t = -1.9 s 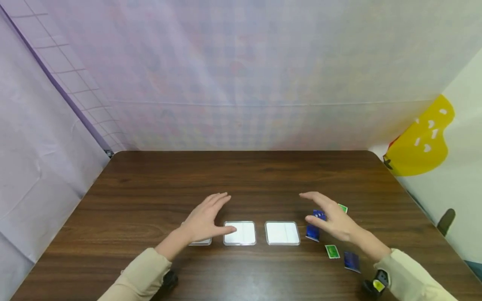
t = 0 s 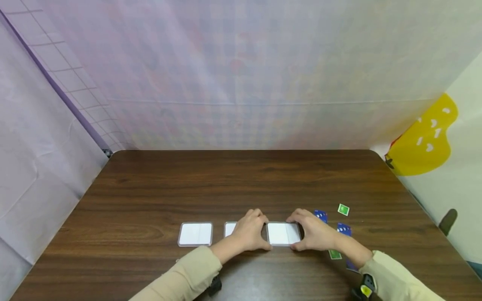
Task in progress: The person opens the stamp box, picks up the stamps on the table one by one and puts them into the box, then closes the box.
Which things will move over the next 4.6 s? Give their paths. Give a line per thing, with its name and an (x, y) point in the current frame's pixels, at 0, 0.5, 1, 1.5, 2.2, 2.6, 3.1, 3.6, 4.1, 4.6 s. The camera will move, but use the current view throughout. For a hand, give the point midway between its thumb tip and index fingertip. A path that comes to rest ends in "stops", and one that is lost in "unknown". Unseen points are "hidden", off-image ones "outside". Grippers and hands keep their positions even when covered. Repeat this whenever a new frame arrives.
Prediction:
clear plastic box lid: (284, 233) (284, 233) (284, 233) (283, 233) (283, 233) (283, 233) (284, 230) (288, 212) (286, 201) (280, 201)
right hand: (294, 233) (294, 233) (294, 233) (293, 233) (294, 233) (294, 232) (296, 229) (298, 211) (295, 200) (291, 200)

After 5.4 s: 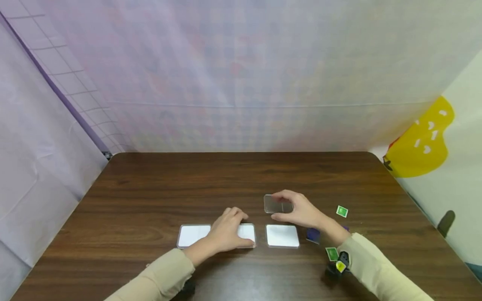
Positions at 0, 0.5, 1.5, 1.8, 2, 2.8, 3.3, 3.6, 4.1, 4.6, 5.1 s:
clear plastic box lid: (241, 234) (241, 234) (239, 235) (239, 236) (239, 236) (242, 232) (245, 213) (243, 206) (241, 204) stops
left hand: (258, 228) (232, 232) stops
right hand: (278, 205) (257, 222) (256, 232) (255, 234) (255, 235) (257, 229) (260, 212) (257, 204) (256, 201) (255, 200) (250, 205)

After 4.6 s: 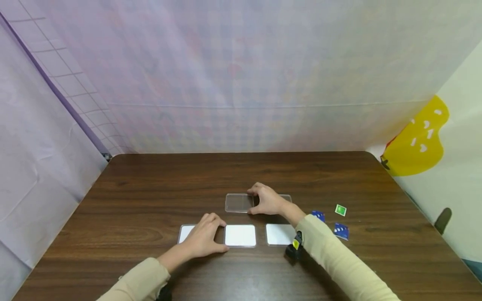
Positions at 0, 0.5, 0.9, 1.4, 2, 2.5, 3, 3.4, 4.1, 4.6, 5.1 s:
clear plastic box lid: (188, 233) (188, 233) (188, 233) (188, 233) (193, 236) (194, 236) (193, 236) (194, 235) (198, 228) (199, 213) (198, 205)
left hand: (236, 234) (226, 230) (200, 230) (191, 236) stops
right hand: (254, 200) (249, 204) (235, 221) (219, 229) (215, 233) (215, 235) (214, 235) (214, 234) (217, 226) (218, 210) (217, 202)

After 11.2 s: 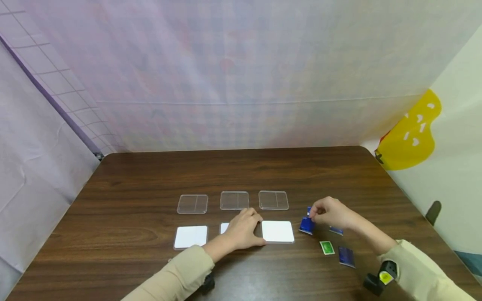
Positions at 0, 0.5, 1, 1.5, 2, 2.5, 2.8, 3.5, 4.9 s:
dark blue stamp: (307, 226) (287, 224) (273, 229) stops
right hand: (316, 217) (297, 217) (285, 221) (279, 219) (279, 220) (279, 217) (291, 212) (342, 240) (354, 244)

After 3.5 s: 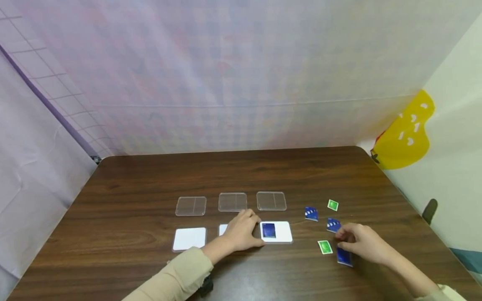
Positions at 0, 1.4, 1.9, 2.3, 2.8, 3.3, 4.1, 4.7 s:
dark blue stamp: (344, 257) (346, 255) (324, 243) (302, 236) (287, 231) (283, 231) stops
left hand: (269, 230) (269, 230) (269, 230) (269, 230) (268, 230) (268, 230) (269, 230) (240, 228)
right hand: (340, 239) (352, 243) (331, 234) (308, 227) (293, 222) (288, 221) (286, 219) (315, 223)

